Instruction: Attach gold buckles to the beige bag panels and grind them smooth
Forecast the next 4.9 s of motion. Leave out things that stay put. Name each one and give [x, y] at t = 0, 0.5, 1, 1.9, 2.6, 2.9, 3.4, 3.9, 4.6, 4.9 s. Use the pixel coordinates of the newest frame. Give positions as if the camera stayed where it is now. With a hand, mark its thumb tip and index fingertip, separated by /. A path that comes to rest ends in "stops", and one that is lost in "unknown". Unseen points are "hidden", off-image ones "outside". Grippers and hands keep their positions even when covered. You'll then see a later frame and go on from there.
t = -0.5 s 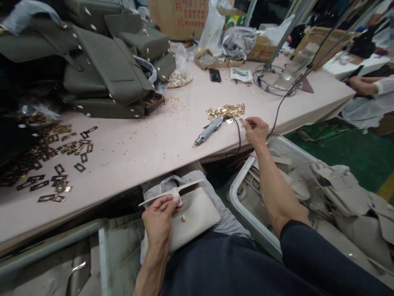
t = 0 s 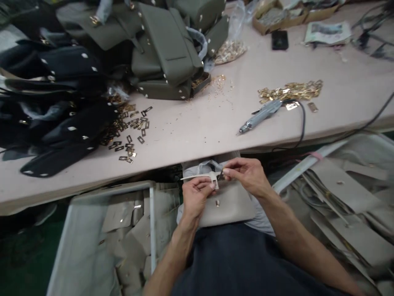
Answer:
beige handbag: [223, 202] [218, 204] [219, 206] [217, 208] [216, 212] [216, 214] stops
gold buckle plate: [222, 173] [211, 179] [212, 182] [214, 187] [213, 190] [213, 191] [213, 193] [214, 195] [214, 197] [212, 185]
left hand: [216, 184]/[210, 181] [215, 186]/[211, 181] [216, 189]/[212, 184] [216, 179]/[213, 185] [213, 183]/[211, 186] [211, 186]/[208, 189] [216, 188]/[211, 193] [216, 189]/[212, 194] [214, 187]/[208, 192] [212, 185]/[214, 188]
right hand: [223, 171]/[223, 170] [211, 178]/[211, 178] [211, 181]/[210, 182] [215, 191]/[220, 196] [210, 194]/[216, 200] [210, 194]/[216, 200] [211, 196]/[218, 199] [211, 200]/[220, 196] [218, 201]/[212, 198] [217, 186]/[212, 187]

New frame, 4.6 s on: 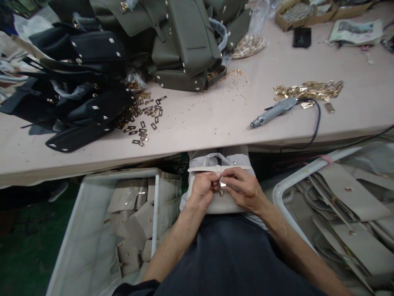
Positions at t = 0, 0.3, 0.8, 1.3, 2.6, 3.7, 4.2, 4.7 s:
beige handbag: [223, 200] [225, 199] [224, 197] [223, 196] [211, 193] hidden hidden hidden
gold buckle plate: [222, 183] [222, 172] [219, 166] [218, 165] [210, 158] hidden hidden hidden
left hand: [223, 174]/[217, 179] [222, 171]/[223, 175] [222, 168]/[222, 164] [222, 164]/[220, 164] [212, 157]/[215, 159] unknown
right hand: [226, 187]/[221, 183] [227, 171]/[222, 173] [222, 161]/[220, 165] [218, 158]/[219, 163] [211, 147]/[216, 159] unknown

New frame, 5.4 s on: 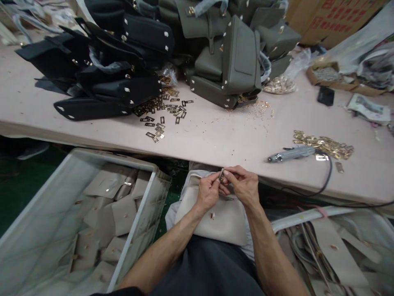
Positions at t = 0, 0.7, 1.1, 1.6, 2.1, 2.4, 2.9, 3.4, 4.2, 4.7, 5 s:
gray corded rotary tool: [292, 154] [292, 154] [292, 154] [292, 154] [292, 154] [292, 154] [292, 154] [299, 154] [279, 136] [274, 133] [274, 133]
left hand: [224, 178]/[229, 173] [224, 179]/[230, 174] [223, 179]/[227, 172] [223, 180]/[227, 174] [226, 178]/[228, 176] [226, 178]/[229, 177] [225, 177]/[226, 181] stops
right hand: [226, 172]/[224, 170] [225, 172]/[224, 170] [226, 173]/[224, 170] [226, 175]/[224, 172] [227, 175]/[225, 173] [226, 175]/[224, 173] [279, 158]/[281, 154] [291, 149]/[302, 153] [282, 124]/[283, 129] [277, 121]/[278, 127] [275, 121]/[277, 126]

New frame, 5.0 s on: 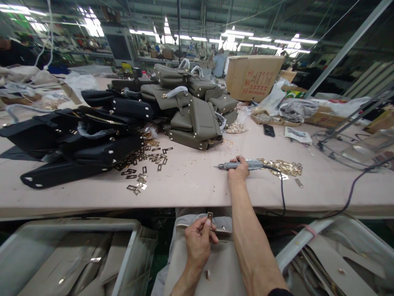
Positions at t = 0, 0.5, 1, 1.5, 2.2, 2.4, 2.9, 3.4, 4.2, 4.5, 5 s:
beige handbag: [209, 268] [210, 270] [210, 272] [210, 273] stops
right hand: [239, 157]/[242, 160] [241, 157]/[243, 159] [242, 157]/[244, 160] [242, 157]/[245, 161] [247, 154]/[245, 160] [247, 154]/[245, 161] [250, 155]/[247, 163] stops

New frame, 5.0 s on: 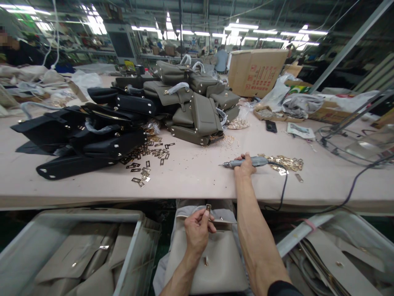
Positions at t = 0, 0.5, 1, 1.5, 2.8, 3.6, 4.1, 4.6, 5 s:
gray corded rotary tool: [246, 162] [246, 163] [256, 184] [245, 196] [235, 194] [241, 162] [239, 162] [241, 162] [243, 162]
right hand: [249, 151]/[248, 158] [248, 152]/[248, 158] [251, 169]/[252, 174] [234, 183]/[240, 186] [218, 190]/[222, 192] [240, 154]/[242, 157] [239, 153]/[241, 156] [242, 153]/[243, 156] [243, 154]/[245, 157]

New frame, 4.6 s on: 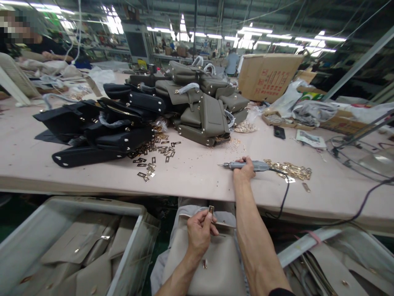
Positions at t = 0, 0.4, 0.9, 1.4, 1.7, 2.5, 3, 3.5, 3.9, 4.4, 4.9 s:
gray corded rotary tool: [246, 166] [249, 166] [249, 168] [251, 168] [256, 170] [259, 176] [259, 176] [262, 178] [261, 190] [246, 204] [246, 205]
right hand: [248, 157]/[249, 160] [249, 158]/[251, 161] [249, 158]/[251, 162] [252, 158]/[254, 163] [256, 160]/[259, 163] [258, 167]/[262, 171] [258, 167]/[262, 171] [261, 169]/[265, 172] [257, 179]/[259, 182] [243, 192]/[247, 196] [242, 193]/[246, 196]

